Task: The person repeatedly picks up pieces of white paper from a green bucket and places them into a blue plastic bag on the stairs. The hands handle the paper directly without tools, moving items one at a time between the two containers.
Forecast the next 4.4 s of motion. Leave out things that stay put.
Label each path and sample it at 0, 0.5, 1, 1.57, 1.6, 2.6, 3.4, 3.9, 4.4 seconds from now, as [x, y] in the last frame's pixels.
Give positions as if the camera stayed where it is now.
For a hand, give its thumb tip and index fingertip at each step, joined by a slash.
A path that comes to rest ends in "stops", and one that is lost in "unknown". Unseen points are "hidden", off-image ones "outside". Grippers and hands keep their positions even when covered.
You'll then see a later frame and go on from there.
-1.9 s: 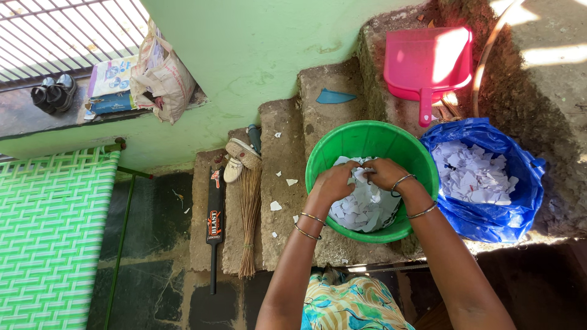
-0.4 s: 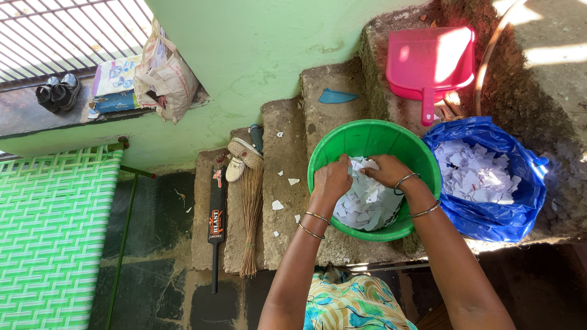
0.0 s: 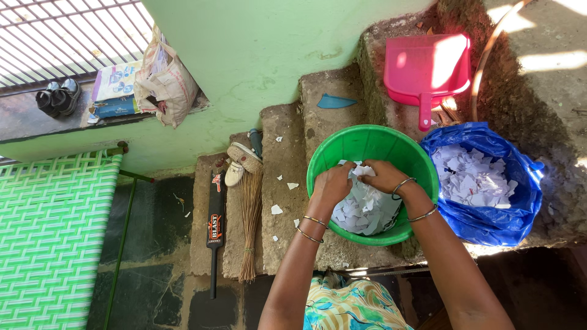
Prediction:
left hand: [349, 181]/[352, 167] [349, 179]/[346, 174] [344, 183]/[348, 173] [353, 177]/[348, 176] stops

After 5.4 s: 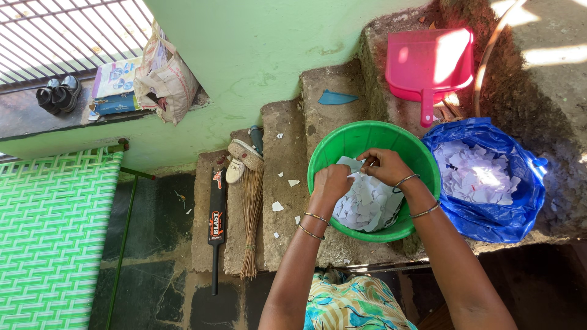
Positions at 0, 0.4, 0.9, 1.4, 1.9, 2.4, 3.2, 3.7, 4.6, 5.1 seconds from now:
white plastic bag with paper scraps: [365, 198] [365, 198] [365, 197] [366, 197] [386, 190] stops
left hand: [353, 180]/[349, 176] [351, 176]/[349, 173] [349, 174]/[351, 172] [350, 175]/[352, 168] [397, 162]/[401, 150] [471, 172]/[468, 172] stops
right hand: [364, 171]/[360, 161] [364, 172]/[359, 162] [362, 169]/[359, 162] [370, 156]/[368, 150] [407, 143]/[405, 137] [467, 203]/[480, 162] [486, 177]/[471, 163] [481, 177]/[472, 159] [462, 179]/[459, 160] [488, 168]/[478, 157]

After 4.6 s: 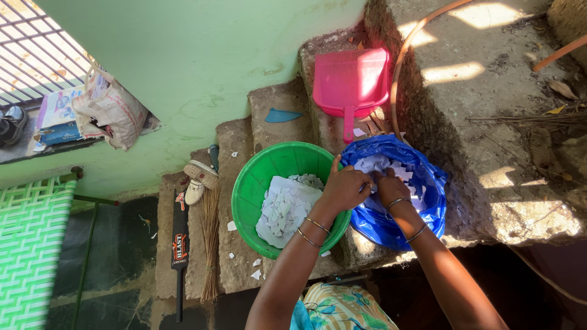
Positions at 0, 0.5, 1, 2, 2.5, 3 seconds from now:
white plastic bag with paper scraps: [286, 212] [286, 212] [286, 212] [272, 221] stops
handful of white paper scraps: hidden [381, 172] [399, 165] [278, 182] [281, 190] [284, 185]
left hand: [367, 187]/[368, 187] [366, 185]/[368, 184] [364, 170]/[366, 169] [260, 201]/[260, 182] [261, 197]/[261, 192] [260, 194]/[256, 197]
right hand: [376, 191]/[374, 173] [393, 181]/[384, 170] [394, 170]/[392, 163] [275, 189]/[276, 183] [283, 202]/[281, 187] [282, 195]/[284, 186]

